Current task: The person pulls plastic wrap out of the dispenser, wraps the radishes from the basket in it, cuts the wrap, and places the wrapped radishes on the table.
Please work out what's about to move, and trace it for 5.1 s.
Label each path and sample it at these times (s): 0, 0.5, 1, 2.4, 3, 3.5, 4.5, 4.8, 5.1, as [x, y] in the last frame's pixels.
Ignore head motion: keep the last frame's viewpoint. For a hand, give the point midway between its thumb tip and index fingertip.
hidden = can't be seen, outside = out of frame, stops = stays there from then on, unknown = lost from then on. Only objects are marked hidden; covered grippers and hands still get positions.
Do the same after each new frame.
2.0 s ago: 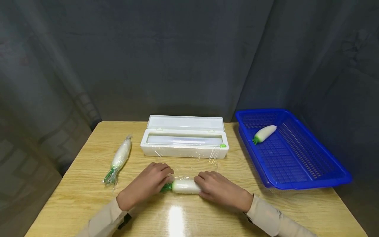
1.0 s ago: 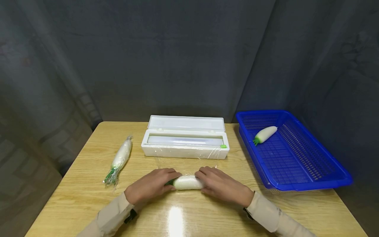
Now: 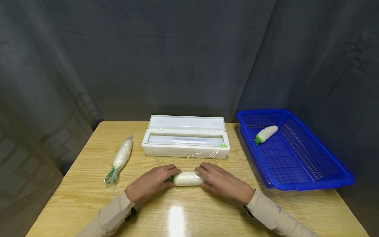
white radish with green leaves: [187, 179] [189, 177] [188, 175] [189, 174] [190, 174] [192, 175] stops
sheet of clear plastic wrap: [188, 164] [188, 163] [188, 162] [188, 161] [189, 162] [192, 162] [201, 164] stops
left hand: [179, 181] [184, 181] [184, 177] [185, 174] [185, 174] [192, 173] [211, 153] [216, 148] [220, 147]
right hand: [201, 181] [201, 180] [202, 177] [223, 145] [221, 143] [225, 146] [223, 148] stops

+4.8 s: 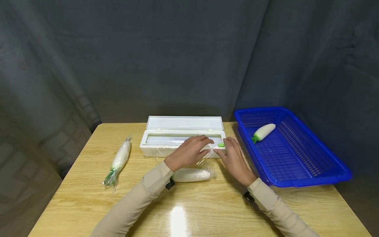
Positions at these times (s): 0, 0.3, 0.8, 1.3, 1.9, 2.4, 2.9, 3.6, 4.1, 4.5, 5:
left hand: [214, 147] [218, 146] [223, 145] [224, 147] [221, 147] [220, 148] [218, 146] [224, 146] [220, 146] [219, 146] [216, 146]

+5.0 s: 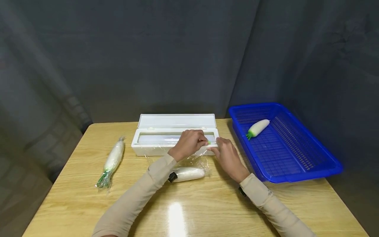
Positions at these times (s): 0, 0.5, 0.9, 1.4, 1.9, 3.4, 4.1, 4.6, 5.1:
right hand: [214, 149] [214, 149] [214, 149] [214, 150] [211, 143] [213, 141] stops

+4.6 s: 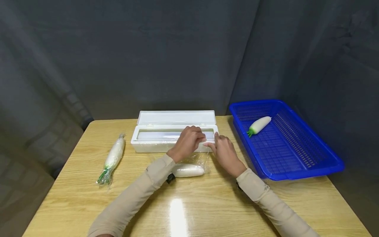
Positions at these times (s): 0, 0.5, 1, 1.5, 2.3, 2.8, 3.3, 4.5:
left hand: [208, 141] [216, 141] [209, 141] [205, 141] [199, 141] [196, 140] [178, 141] [168, 141]

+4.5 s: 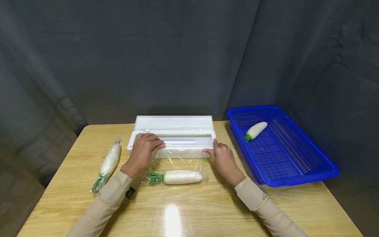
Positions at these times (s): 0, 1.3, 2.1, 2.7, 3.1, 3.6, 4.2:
left hand: [166, 146] [152, 146] [138, 146] [131, 147] [133, 147] [143, 150] [144, 150]

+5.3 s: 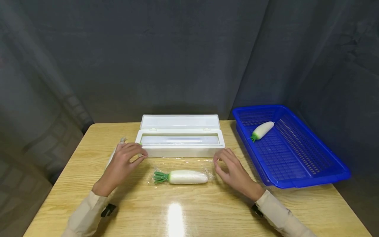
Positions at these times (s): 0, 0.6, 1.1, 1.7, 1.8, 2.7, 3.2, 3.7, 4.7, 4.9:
sheet of clear plastic wrap: [181, 167] [180, 176] [181, 178] [182, 177] stops
left hand: [147, 159] [143, 180] [148, 191] [155, 179] [159, 177] [169, 185] [169, 186] [162, 185] [169, 186] [169, 186]
right hand: [217, 164] [217, 185] [213, 189] [209, 182] [208, 179] [208, 186] [210, 189] [211, 186] stops

